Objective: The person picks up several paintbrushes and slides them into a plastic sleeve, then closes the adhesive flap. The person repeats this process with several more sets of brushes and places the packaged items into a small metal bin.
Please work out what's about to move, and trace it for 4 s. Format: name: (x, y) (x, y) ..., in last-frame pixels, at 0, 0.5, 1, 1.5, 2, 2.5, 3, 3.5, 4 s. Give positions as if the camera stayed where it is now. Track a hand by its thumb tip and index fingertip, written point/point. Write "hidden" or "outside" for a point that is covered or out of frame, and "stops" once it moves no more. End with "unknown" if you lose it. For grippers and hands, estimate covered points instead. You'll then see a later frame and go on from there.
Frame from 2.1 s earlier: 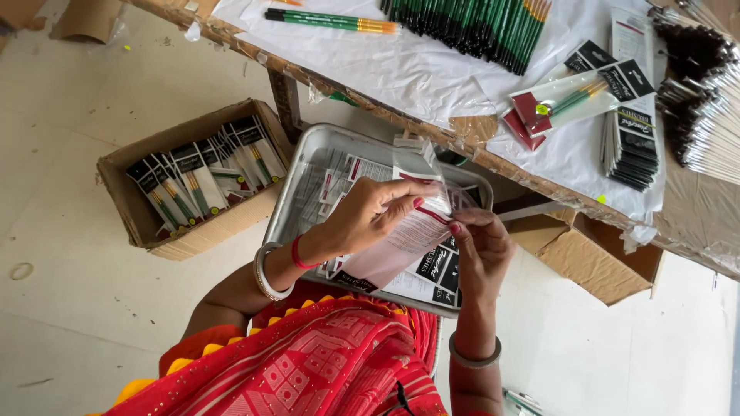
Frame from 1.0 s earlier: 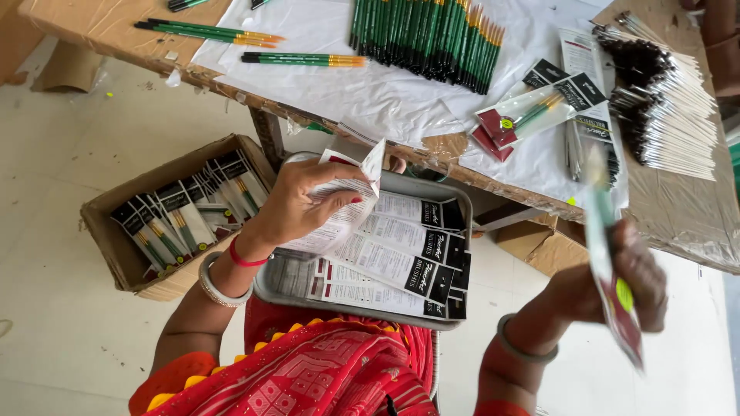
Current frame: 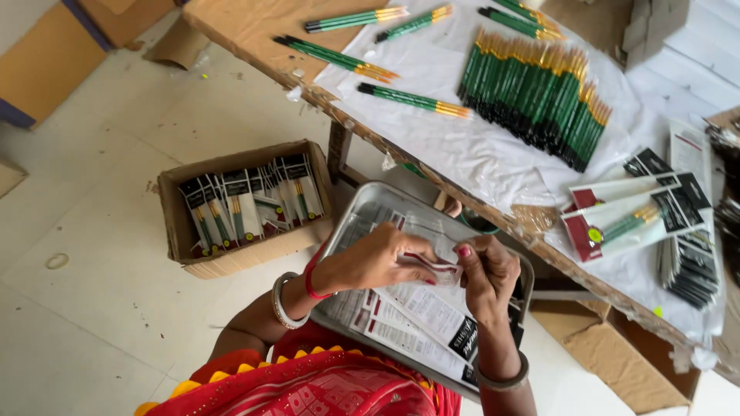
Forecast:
clear brush sleeve with printed card: (430, 257) (414, 254) (489, 249) (465, 246) (455, 258) (455, 286) (433, 312) (441, 314) (439, 317)
set of green paintbrushes: (414, 99) (411, 95) (574, 158) (595, 238) (518, 260) hidden hidden hidden hidden
left hand: (432, 281)/(437, 268) (413, 272)/(415, 265) (460, 272)/(475, 266) (458, 259)/(464, 247) (489, 257)/(493, 235) (494, 281)/(511, 230) (484, 272)/(495, 267) (485, 281)/(501, 272) (480, 283)/(497, 279)
right hand: (472, 240)/(466, 249) (418, 107)/(420, 89) (573, 162)/(565, 162) (522, 233)/(530, 222) (513, 242)/(509, 217) (440, 301)/(443, 291) (464, 307)/(468, 294) (483, 300)/(519, 284) (513, 290)/(519, 273)

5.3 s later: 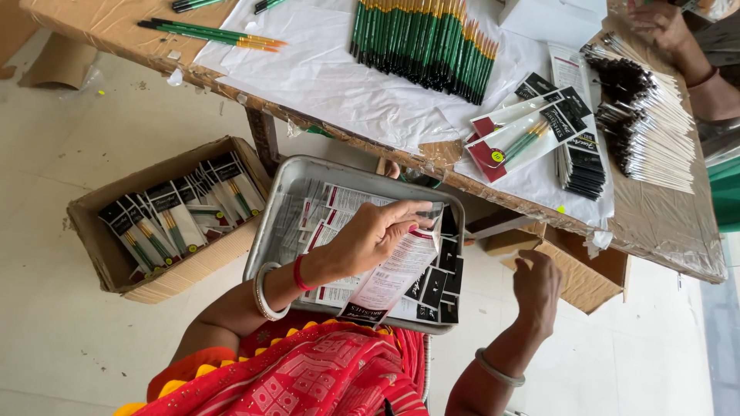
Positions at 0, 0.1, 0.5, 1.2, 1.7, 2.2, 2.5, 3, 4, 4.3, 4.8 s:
clear brush sleeve with printed card: (526, 139) (526, 139) (526, 139) (526, 139) (526, 139) (526, 139) (526, 139) (584, 104) (560, 97) stops
clear brush sleeve with printed card: (395, 268) (393, 273) (398, 274) (395, 278) (387, 282) (540, 131) (540, 131) (537, 98) (531, 79) stops
left hand: (413, 226)/(429, 204) (414, 229)/(429, 207) (417, 232)/(421, 224) (390, 244)/(405, 243) (366, 244)/(374, 241) (334, 211)/(340, 208) (374, 193)/(380, 190) (548, 133)/(553, 118) (587, 155)/(589, 146) (588, 151)/(594, 141) (599, 144)/(597, 141)
right hand: (526, 249)/(525, 241) (508, 247)/(504, 232) (455, 245)/(458, 235) (454, 256)/(445, 252) (398, 287)/(404, 257) (541, 171)/(543, 148) (526, 194)/(560, 162) (527, 154)/(539, 133) (618, 169)/(624, 152) (605, 161)/(624, 144) (600, 160)/(617, 150)

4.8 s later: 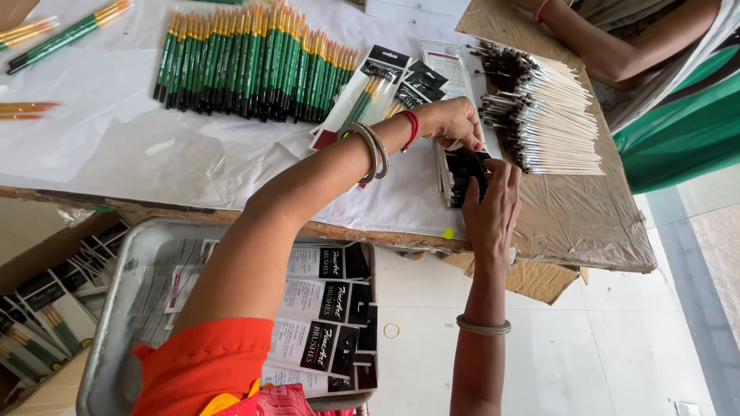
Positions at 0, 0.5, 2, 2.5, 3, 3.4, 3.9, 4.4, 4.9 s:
clear brush sleeve with printed card: (453, 98) (454, 100) (183, 349) (133, 355) (124, 354) (157, 361) (208, 328) (199, 320) (251, 344)
set of green paintbrushes: (21, 111) (21, 111) (21, 111) (21, 111) outside (227, 141) (237, 256) hidden hidden
left hand: (481, 151)/(479, 148) (489, 147)/(487, 144) (195, 320)/(184, 280) (167, 346)/(173, 326) (147, 354)/(160, 330) (155, 346)/(165, 329) (204, 331)/(199, 313) (175, 360)/(170, 341) (198, 366)/(157, 309)
right hand: (474, 179)/(488, 165) (463, 186)/(466, 167) (232, 348)/(231, 318) (96, 268)/(111, 282) outside (206, 158)/(189, 153) (185, 300)/(176, 264) (205, 367)/(220, 324) (272, 344)/(269, 340)

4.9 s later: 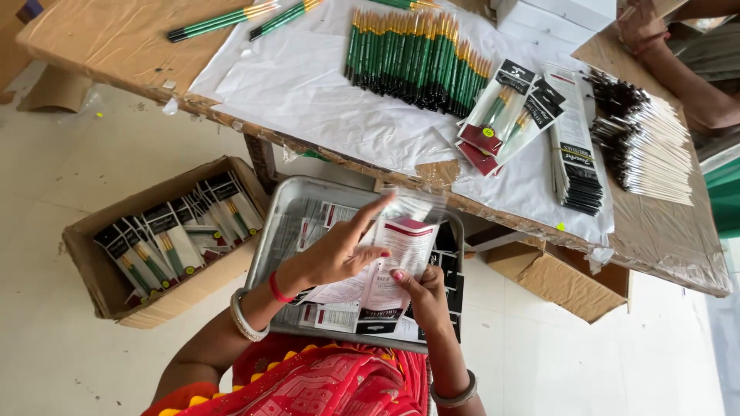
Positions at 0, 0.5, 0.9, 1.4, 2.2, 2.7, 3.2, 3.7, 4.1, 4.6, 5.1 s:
clear brush sleeve with printed card: (395, 260) (402, 287) (394, 291) (392, 295) (387, 309) (387, 297) (508, 111) stops
clear brush sleeve with printed card: hidden (409, 215) (422, 216) (414, 231) (403, 245) (393, 227) (390, 204) (372, 175) (351, 131) (349, 132) (341, 132)
set of green paintbrushes: (283, 18) (283, 18) (283, 18) (283, 18) (283, 18) (283, 18) (283, 18) (283, 18) (296, 14) outside outside
left hand: (387, 251)/(389, 197) (408, 244)/(422, 225) (418, 250)/(428, 235) (402, 265)/(424, 246) (378, 280)/(391, 277) (378, 266)/(381, 257) (389, 210)/(397, 193) (368, 180)/(367, 172) (347, 122)/(348, 112) (348, 126)/(347, 113) (338, 136)/(344, 115)
right hand: (396, 272)/(391, 270) (404, 290)/(404, 281) (440, 242)/(442, 231) (548, 253)/(550, 243) (444, 279)/(440, 279) (394, 305)/(395, 280) (486, 202)/(496, 165) (394, 101)/(378, 126) (311, 29)/(299, 23) (303, 11)/(290, 5) (406, 25)/(400, 12)

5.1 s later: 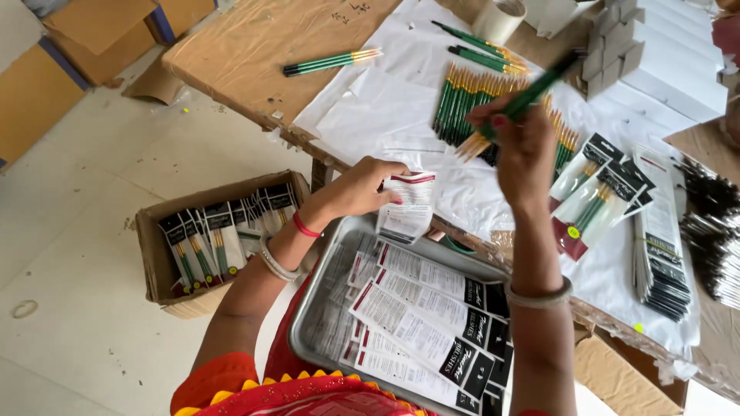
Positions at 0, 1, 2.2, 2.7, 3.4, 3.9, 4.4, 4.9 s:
clear brush sleeve with printed card: (407, 199) (442, 277) (454, 318) (436, 346) (450, 361) (436, 367) stops
clear brush sleeve with printed card: hidden hidden (384, 340) (395, 344) (485, 305) (471, 311) (462, 314) (448, 313)
set of green paintbrushes: (520, 104) (586, 278) hidden hidden hidden hidden hidden hidden
left hand: (403, 203)/(413, 184) (466, 285)/(472, 272) (450, 304)/(459, 280) (471, 320)/(485, 312) (473, 345)/(495, 335) (464, 340)/(489, 330) (456, 336)/(481, 328) (462, 349)/(470, 338)
right hand: (499, 117)/(497, 106) (560, 243)/(677, 253) (441, 345)/(439, 334) (455, 350)/(439, 348) (567, 346)/(565, 340) (559, 374)/(572, 329) (560, 361)/(563, 362) (502, 363)/(504, 359)

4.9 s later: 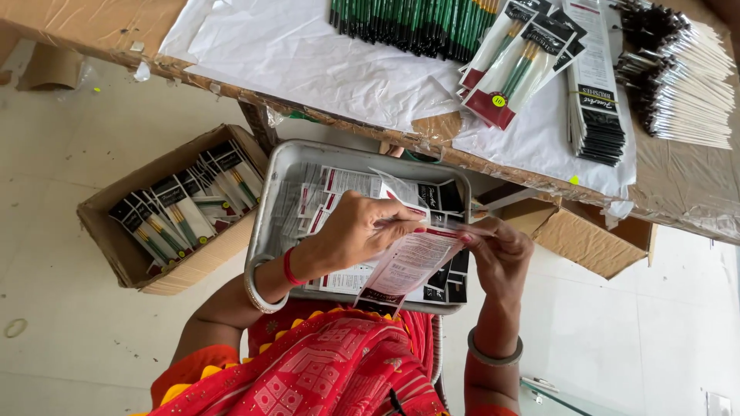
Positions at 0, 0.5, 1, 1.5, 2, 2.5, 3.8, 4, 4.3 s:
clear brush sleeve with printed card: (407, 266) (406, 263) (624, 171) (546, 89) stops
clear brush sleeve with printed card: (395, 199) (398, 205) (367, 189) (375, 160) (304, 70) (302, 56) (387, 134) (406, 162) (393, 183)
set of green paintbrushes: outside outside outside outside outside outside (537, 24) (475, 62) (412, 161)
left hand: (416, 229)/(422, 216) (401, 238)/(407, 230) (383, 194)/(390, 155) (383, 175)/(387, 142) (300, 53)/(292, 23) (281, 19)/(279, 9) (369, 148)/(389, 125) (397, 171)/(413, 139) (411, 186)/(407, 161)
right hand: (465, 237)/(466, 232) (451, 253)/(454, 241) (613, 171)/(630, 160) (403, 110)/(402, 110) outside outside (468, 65)/(468, 53) (443, 103)/(442, 78) (432, 118)/(418, 108)

